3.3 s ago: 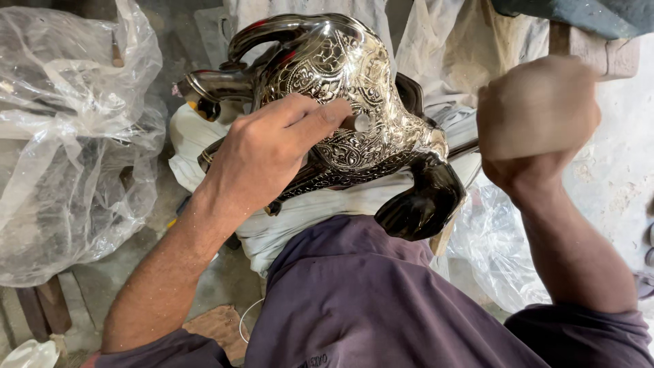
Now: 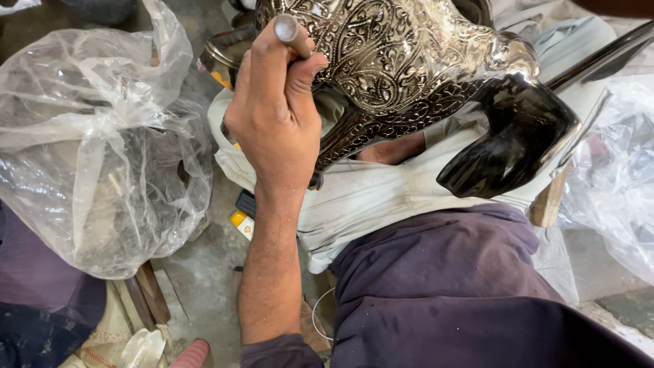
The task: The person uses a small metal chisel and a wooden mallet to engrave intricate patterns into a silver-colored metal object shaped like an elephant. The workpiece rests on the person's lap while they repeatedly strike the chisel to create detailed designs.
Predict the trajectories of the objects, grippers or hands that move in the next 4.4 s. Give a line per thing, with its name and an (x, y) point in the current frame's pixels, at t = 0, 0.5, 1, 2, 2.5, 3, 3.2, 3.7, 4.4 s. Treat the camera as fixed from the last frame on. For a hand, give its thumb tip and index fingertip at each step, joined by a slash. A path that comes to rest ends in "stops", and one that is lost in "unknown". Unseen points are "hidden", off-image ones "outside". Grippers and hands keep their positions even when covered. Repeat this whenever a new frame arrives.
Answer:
small metal chisel: (295, 38) hidden hidden hidden (264, 51) (299, 0) outside (307, 4) (308, 3)
wooden mallet stick: hidden hidden (168, 50) (634, 109) (603, 88) outside outside outside outside
engraved silver metal elephant: (399, 66) (399, 66) (399, 66) (391, 121) (408, 115) (409, 80) stops
left hand: (322, 52)/(298, 40) (314, 55)/(295, 54) (297, 52)/(283, 60) (426, 225)/(376, 174) (299, 52)/(257, 30) outside outside outside outside

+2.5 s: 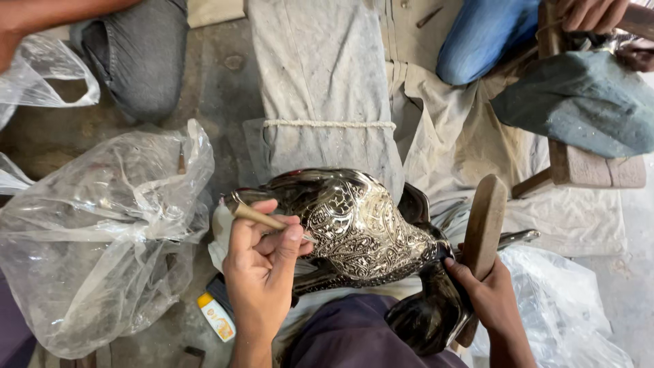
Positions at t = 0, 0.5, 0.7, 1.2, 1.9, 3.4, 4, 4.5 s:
small metal chisel: (270, 221) (301, 189) (317, 184) (305, 186) (306, 183) (290, 189) (308, 188) (312, 188)
wooden mallet stick: (480, 256) (492, 154) (409, 109) (333, 120) (338, 121) (315, 90) (377, 113) (410, 115)
left hand: (295, 229)/(267, 202) (320, 191)/(305, 174) (332, 189)/(323, 174) (320, 187)/(317, 180) (321, 187)/(319, 179) (310, 188)/(296, 176) (327, 190)/(315, 180) (328, 189)/(319, 180)
right hand: (449, 260)/(460, 250) (483, 204)/(513, 139) (464, 146)/(452, 84) (373, 114)/(341, 91) (382, 112)/(352, 99) (401, 111)/(361, 51) (422, 101)/(356, 77) (411, 98)/(357, 75)

